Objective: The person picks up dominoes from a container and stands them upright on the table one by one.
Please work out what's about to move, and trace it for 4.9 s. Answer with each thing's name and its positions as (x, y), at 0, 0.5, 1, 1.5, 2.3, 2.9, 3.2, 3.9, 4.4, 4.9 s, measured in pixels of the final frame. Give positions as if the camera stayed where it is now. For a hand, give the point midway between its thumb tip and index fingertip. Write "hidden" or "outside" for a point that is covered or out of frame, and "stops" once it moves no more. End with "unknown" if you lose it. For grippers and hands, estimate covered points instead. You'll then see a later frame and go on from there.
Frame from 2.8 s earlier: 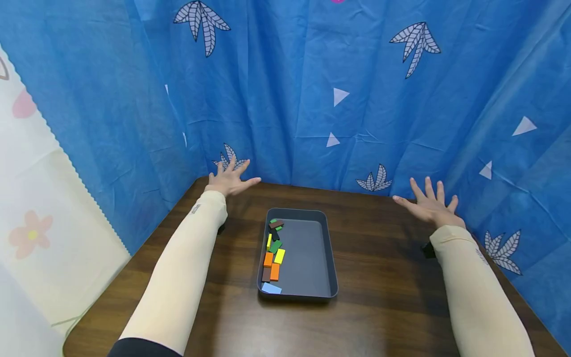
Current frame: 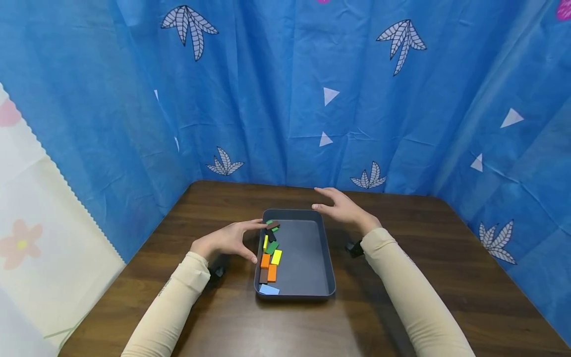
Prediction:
yellow domino: (277, 257) (277, 257) (277, 257) (277, 257) (277, 257) (277, 258) (278, 259) (277, 261) (275, 257) (276, 243)
right hand: (314, 198) (298, 206) (288, 220) (282, 233) (274, 256) (276, 263) (276, 265) (275, 267) (275, 262) (276, 248)

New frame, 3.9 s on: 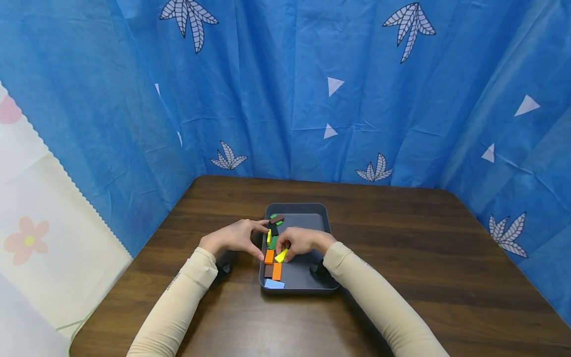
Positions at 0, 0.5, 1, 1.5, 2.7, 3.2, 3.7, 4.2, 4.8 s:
yellow domino: (281, 256) (279, 252) (280, 238) (294, 220) (337, 206) (344, 218) (346, 225) stops
right hand: (280, 262) (279, 257) (280, 243) (293, 226) (336, 206) (344, 219) (346, 228) stops

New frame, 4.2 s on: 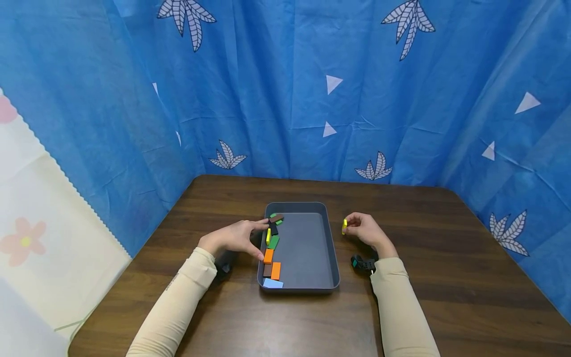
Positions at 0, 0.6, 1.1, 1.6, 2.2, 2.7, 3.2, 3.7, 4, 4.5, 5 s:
right hand: (345, 229) (345, 229) (355, 217) (317, 208) (278, 241) (274, 262) (276, 266) (277, 271) stops

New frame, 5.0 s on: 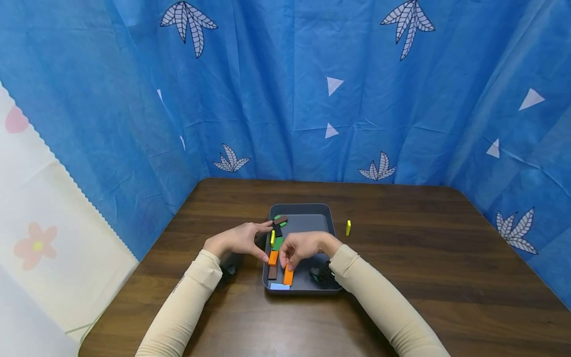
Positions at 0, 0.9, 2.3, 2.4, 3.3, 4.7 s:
orange domino: (288, 276) (287, 274) (312, 227) (316, 224) (344, 209) (357, 215)
right hand: (285, 272) (283, 273) (310, 222) (314, 219) (345, 206) (357, 213)

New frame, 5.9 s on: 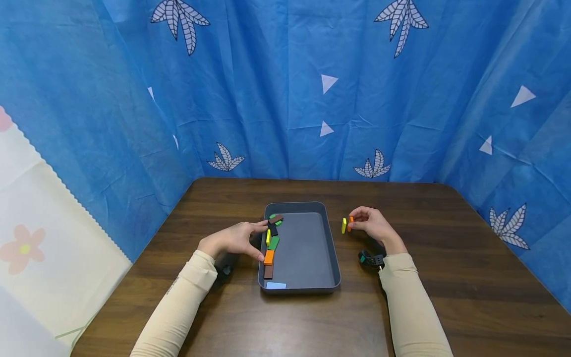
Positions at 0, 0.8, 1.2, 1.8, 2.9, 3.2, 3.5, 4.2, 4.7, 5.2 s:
right hand: (350, 223) (350, 225) (349, 227) (350, 227) (350, 200) (324, 203) (299, 216) (272, 242) (269, 252) (268, 256)

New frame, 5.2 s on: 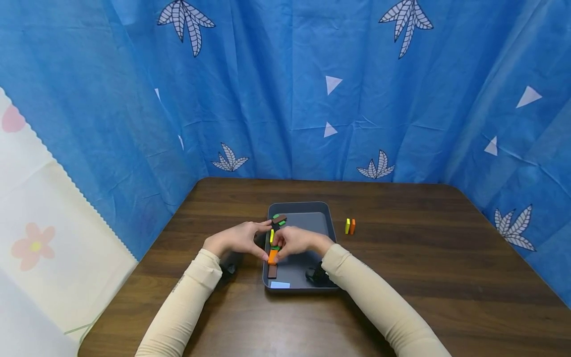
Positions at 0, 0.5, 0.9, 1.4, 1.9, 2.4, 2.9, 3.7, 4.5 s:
orange domino: (272, 257) (272, 259) (273, 260) (273, 259) (278, 256) (280, 249) (285, 241) (299, 218) (338, 196)
right hand: (272, 256) (271, 261) (272, 263) (273, 264) (277, 260) (280, 253) (283, 244) (297, 220) (338, 199)

